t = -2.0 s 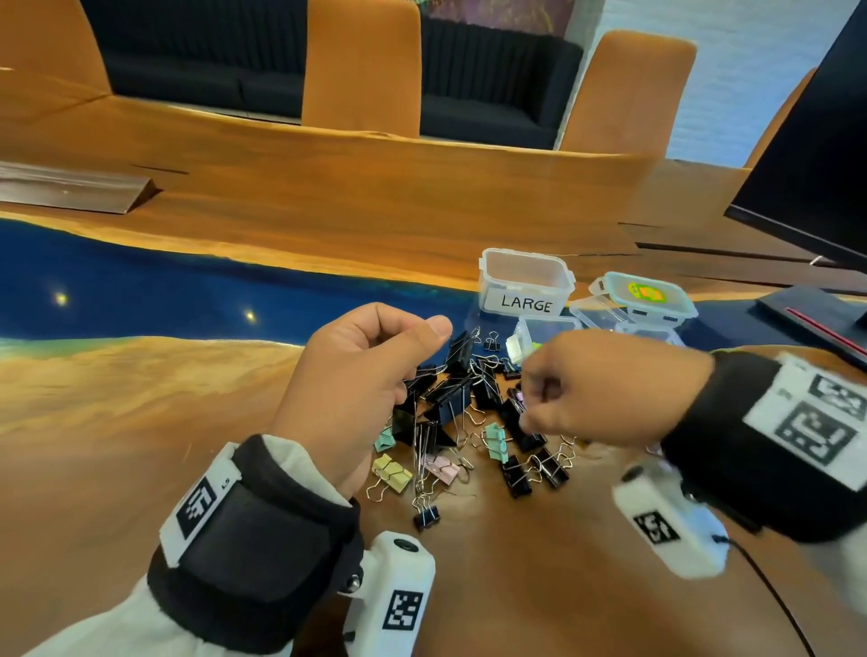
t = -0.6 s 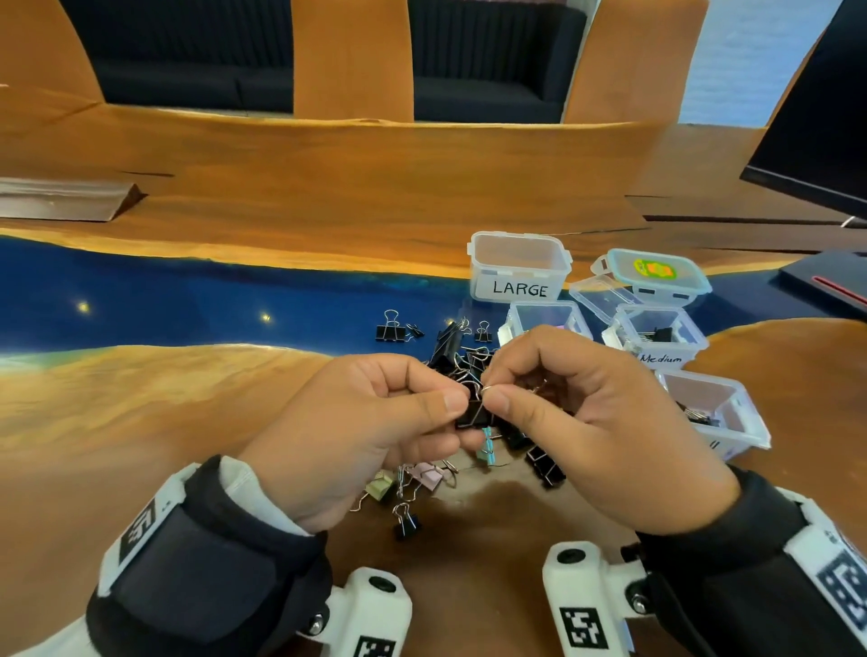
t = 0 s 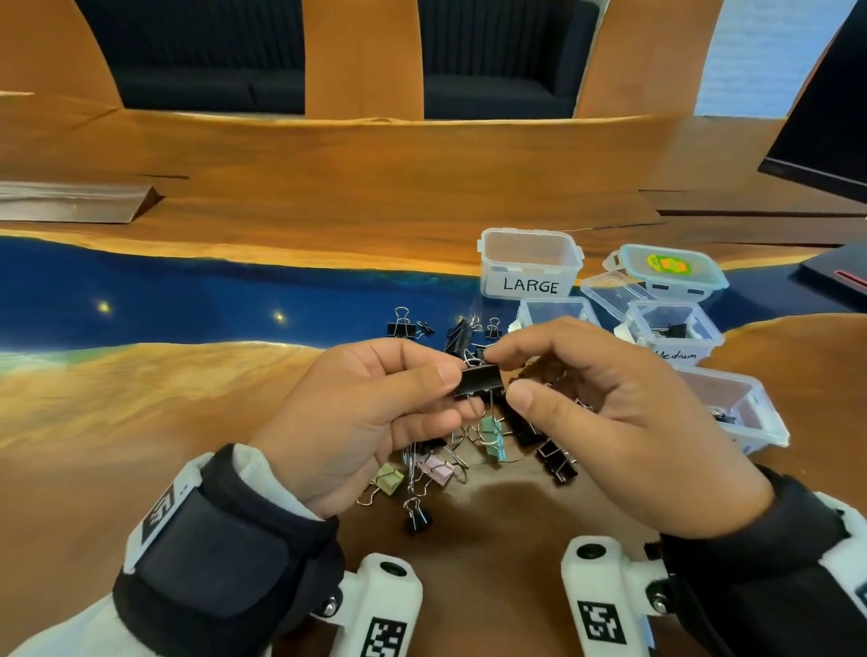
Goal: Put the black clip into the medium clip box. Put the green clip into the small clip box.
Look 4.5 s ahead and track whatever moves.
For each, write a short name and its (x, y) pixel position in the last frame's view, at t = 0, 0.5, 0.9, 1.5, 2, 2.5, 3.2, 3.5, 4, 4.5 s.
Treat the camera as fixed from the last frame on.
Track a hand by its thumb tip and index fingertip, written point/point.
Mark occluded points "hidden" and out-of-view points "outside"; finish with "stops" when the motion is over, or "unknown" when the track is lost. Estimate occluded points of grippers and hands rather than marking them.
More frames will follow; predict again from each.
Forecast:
medium black binder clip: (477, 381) (490, 386) (487, 386) (489, 392) (454, 349) (451, 351) (543, 387) (567, 461) (559, 508) hidden
clear box labeled Medium: (671, 333) (671, 333) (671, 333) (671, 333) (671, 333) (666, 327) (651, 511) (675, 625) (650, 646) (722, 294)
left hand: (454, 373)/(463, 370) (462, 380)/(485, 370) (459, 384)/(488, 374) (476, 400)/(484, 390) (437, 351)/(445, 346) (433, 352)/(444, 329) (532, 395)/(503, 398) (551, 445)/(546, 438) (548, 484)/(512, 440) (485, 415)/(478, 414)
right hand: (513, 395)/(491, 362) (500, 402)/(500, 386) (496, 401)/(494, 383) (488, 408)/(489, 394) (638, 292)/(639, 285) (690, 354)/(658, 298) (593, 560)/(617, 516) (587, 652)/(651, 543) outside/(652, 546) (725, 328)/(697, 251)

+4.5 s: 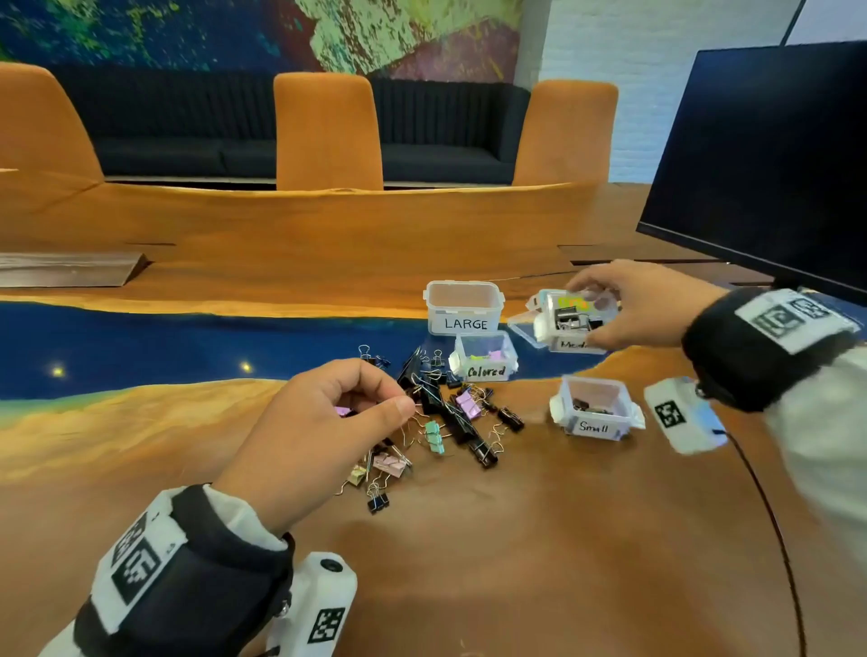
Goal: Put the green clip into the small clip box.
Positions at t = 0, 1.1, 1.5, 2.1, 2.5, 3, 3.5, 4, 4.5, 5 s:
clear box labeled Medium: (574, 322) (578, 367) stops
small black binder clip: (378, 503) (382, 501) (381, 501) (434, 449) (436, 445) (439, 440) (429, 437) (417, 416) (448, 430) (483, 445)
clear box labeled Small: (596, 408) (596, 408) (596, 408) (596, 408) (596, 408) (596, 408) (596, 408) (591, 409) (524, 493) (508, 500)
left hand: (410, 401)/(405, 399) (391, 485)/(381, 474) (391, 490)/(385, 486) (421, 450)/(421, 448) (435, 442)/(431, 445) (426, 444)/(454, 433) (433, 451)/(422, 440) (423, 433)/(416, 411) (486, 427)/(483, 421) (480, 449)/(478, 441)
right hand: (583, 345)/(564, 294) (464, 411)/(466, 367) (454, 445)/(456, 413) (431, 470)/(443, 457) (434, 451)/(449, 467) (442, 461)/(446, 465) (449, 454)/(441, 458) (603, 432)/(608, 388) (538, 543)/(540, 442) (523, 549)/(527, 437)

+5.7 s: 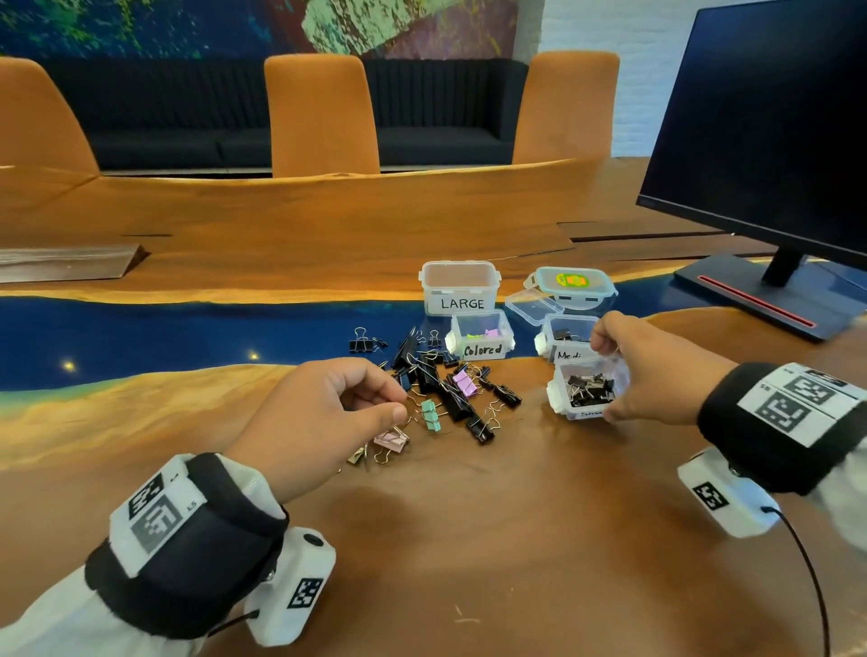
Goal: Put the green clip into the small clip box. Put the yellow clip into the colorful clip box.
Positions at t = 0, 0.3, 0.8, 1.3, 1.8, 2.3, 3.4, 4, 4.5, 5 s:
clear box labeled Small: (589, 387) (583, 392) (571, 387) stops
yellow binder clip: (356, 455) (356, 455) (348, 454) (389, 444) (428, 439) (429, 424) (414, 409) (385, 397) (374, 389) (354, 373)
left hand: (406, 409)/(405, 401) (398, 407)/(395, 400) (355, 446)/(360, 437) (391, 441)/(364, 445) (430, 437)/(407, 434) (438, 432)/(413, 442) (400, 415)/(396, 412) (375, 402)/(373, 399) (367, 393)/(366, 393) (340, 371)/(355, 360)
right hand: (601, 423)/(593, 354) (597, 426)/(586, 361) (499, 370)/(512, 349) (440, 432)/(454, 410) (455, 439)/(439, 425) (439, 417)/(434, 443) (443, 389)/(447, 400) (515, 281)/(524, 285) (512, 341)/(499, 300) (491, 344)/(463, 279)

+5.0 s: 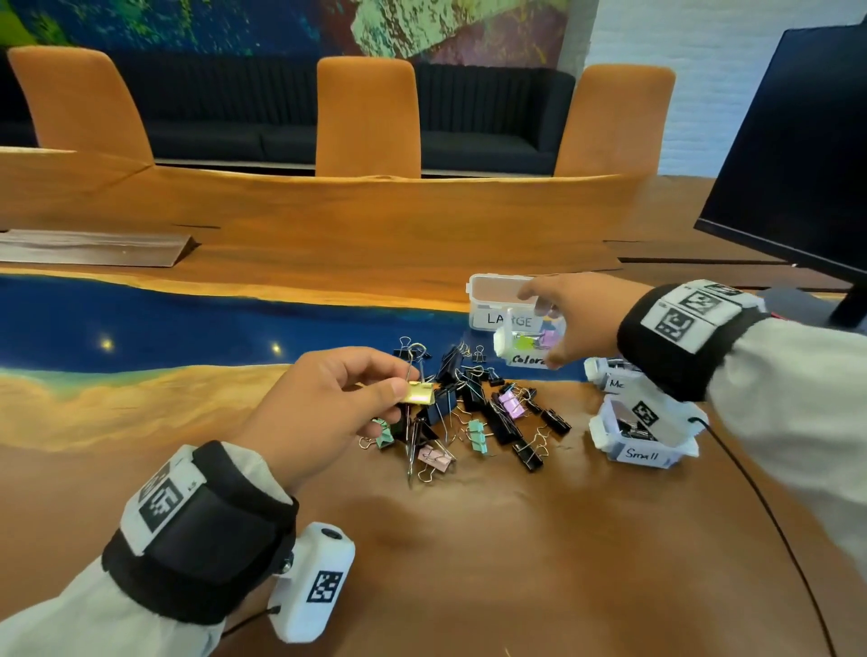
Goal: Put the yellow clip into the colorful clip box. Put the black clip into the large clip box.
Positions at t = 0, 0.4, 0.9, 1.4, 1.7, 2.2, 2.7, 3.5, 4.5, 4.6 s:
yellow binder clip: (419, 393) (496, 436) (510, 459) (523, 482) (516, 483) (523, 471) (531, 458) (571, 318) hidden hidden
clear box labeled Colored: (530, 340) (527, 428) (529, 470) (523, 470) (517, 475) (515, 482) (524, 471) (565, 325) (550, 361) (550, 361)
left hand: (399, 387)/(415, 377) (488, 415)/(482, 411) (528, 459)/(510, 465) (522, 455)/(512, 469) (517, 463)/(512, 461) (513, 437)/(554, 445) (517, 449)/(521, 459) (481, 430)/(480, 434) (441, 456)/(442, 434) (437, 454)/(441, 440)
right hand: (546, 368)/(519, 297) (534, 477)/(506, 319) (514, 515)/(494, 353) (517, 513)/(496, 383) (513, 522)/(485, 395) (510, 520)/(493, 389) (515, 512)/(492, 379) (577, 342)/(558, 291) (511, 400)/(508, 343) (513, 419)/(512, 364)

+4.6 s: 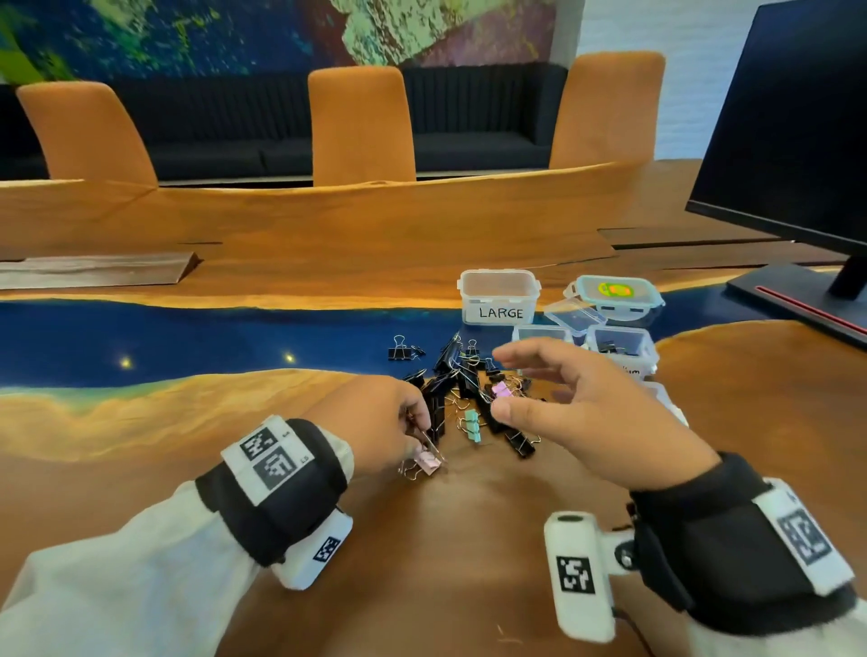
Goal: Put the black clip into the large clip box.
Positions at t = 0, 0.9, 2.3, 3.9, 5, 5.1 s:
large black binder clip: (417, 425) (491, 474) (453, 388) (317, 353) (544, 556) (547, 549)
clear box labeled LARGE: (499, 297) (499, 297) (499, 297) (492, 276) (517, 567) (518, 560)
left hand: (428, 445)/(432, 431) (460, 459)/(473, 448) (447, 417)/(454, 390) (320, 361)/(339, 363) (534, 490)/(557, 477) (511, 458)/(516, 436)
right hand: (492, 404)/(490, 353) (525, 397)/(514, 401) (472, 421)/(493, 459) (505, 300)/(501, 242) (560, 626)/(520, 408) (549, 608)/(517, 392)

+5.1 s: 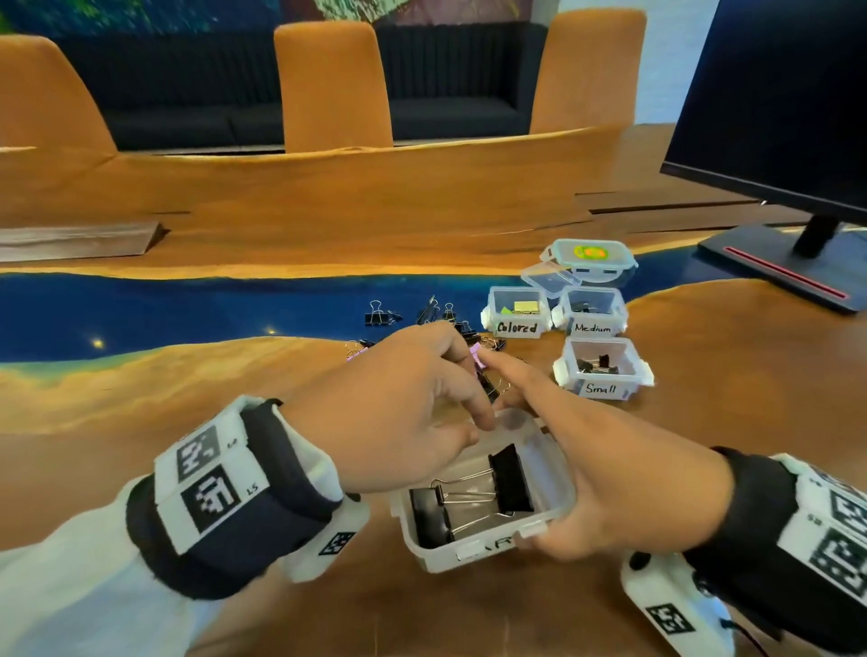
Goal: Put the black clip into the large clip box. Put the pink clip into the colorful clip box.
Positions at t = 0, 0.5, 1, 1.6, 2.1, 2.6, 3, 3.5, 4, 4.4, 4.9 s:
yellow binder clip: (526, 307) (526, 307) (526, 307) (526, 307) (526, 307) (526, 307) (526, 307) (526, 307) (515, 307) (507, 307) (493, 309)
clear box labeled Colored: (516, 313) (516, 313) (516, 313) (516, 313) (516, 313) (516, 313) (516, 313) (516, 313) (516, 313) (502, 313) (485, 322)
large black binder clip: (509, 481) (623, 421) (702, 310) (688, 319) stops
clear box labeled LARGE: (484, 494) (593, 424) (683, 306) (681, 315) stops
pink binder clip: (404, 430) (404, 430) (404, 430) (404, 430) (407, 437) (441, 366) (450, 368) (446, 387) (415, 364) (397, 382) (401, 360)
left hand: (480, 406)/(486, 387) (431, 397)/(425, 396) (416, 396)/(414, 393) (386, 379)/(381, 377) (398, 437)/(410, 423) (450, 369)/(443, 375) (460, 379)/(450, 369) (442, 356)/(420, 319) (410, 366)/(403, 349) (387, 386)/(385, 369) (386, 356)/(383, 344)
right hand: (516, 541)/(486, 343) (636, 473)/(577, 357) (725, 362)/(678, 257) (690, 354)/(677, 258) (505, 357)/(506, 300) (443, 390)/(440, 379) (474, 367)/(471, 370) (462, 378)/(450, 395) (455, 319)/(465, 301) (512, 326)/(511, 280) (491, 352)/(477, 281)

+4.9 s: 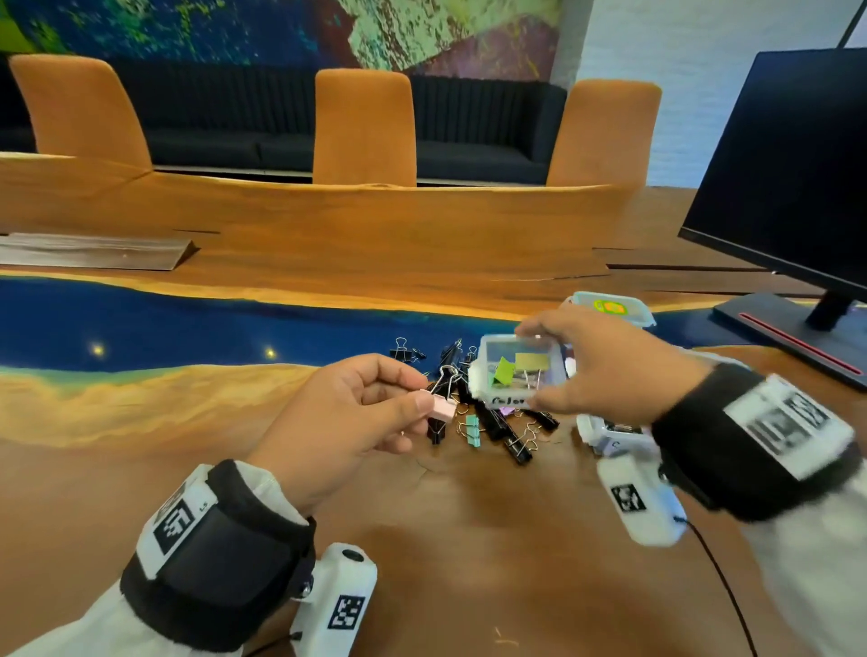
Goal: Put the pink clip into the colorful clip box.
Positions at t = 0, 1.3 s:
yellow binder clip: (531, 362) (520, 457)
clear box labeled Colored: (519, 373) (519, 457)
left hand: (428, 402)/(423, 388) (525, 478)/(530, 492)
right hand: (526, 404)/(513, 332) (496, 499)/(501, 391)

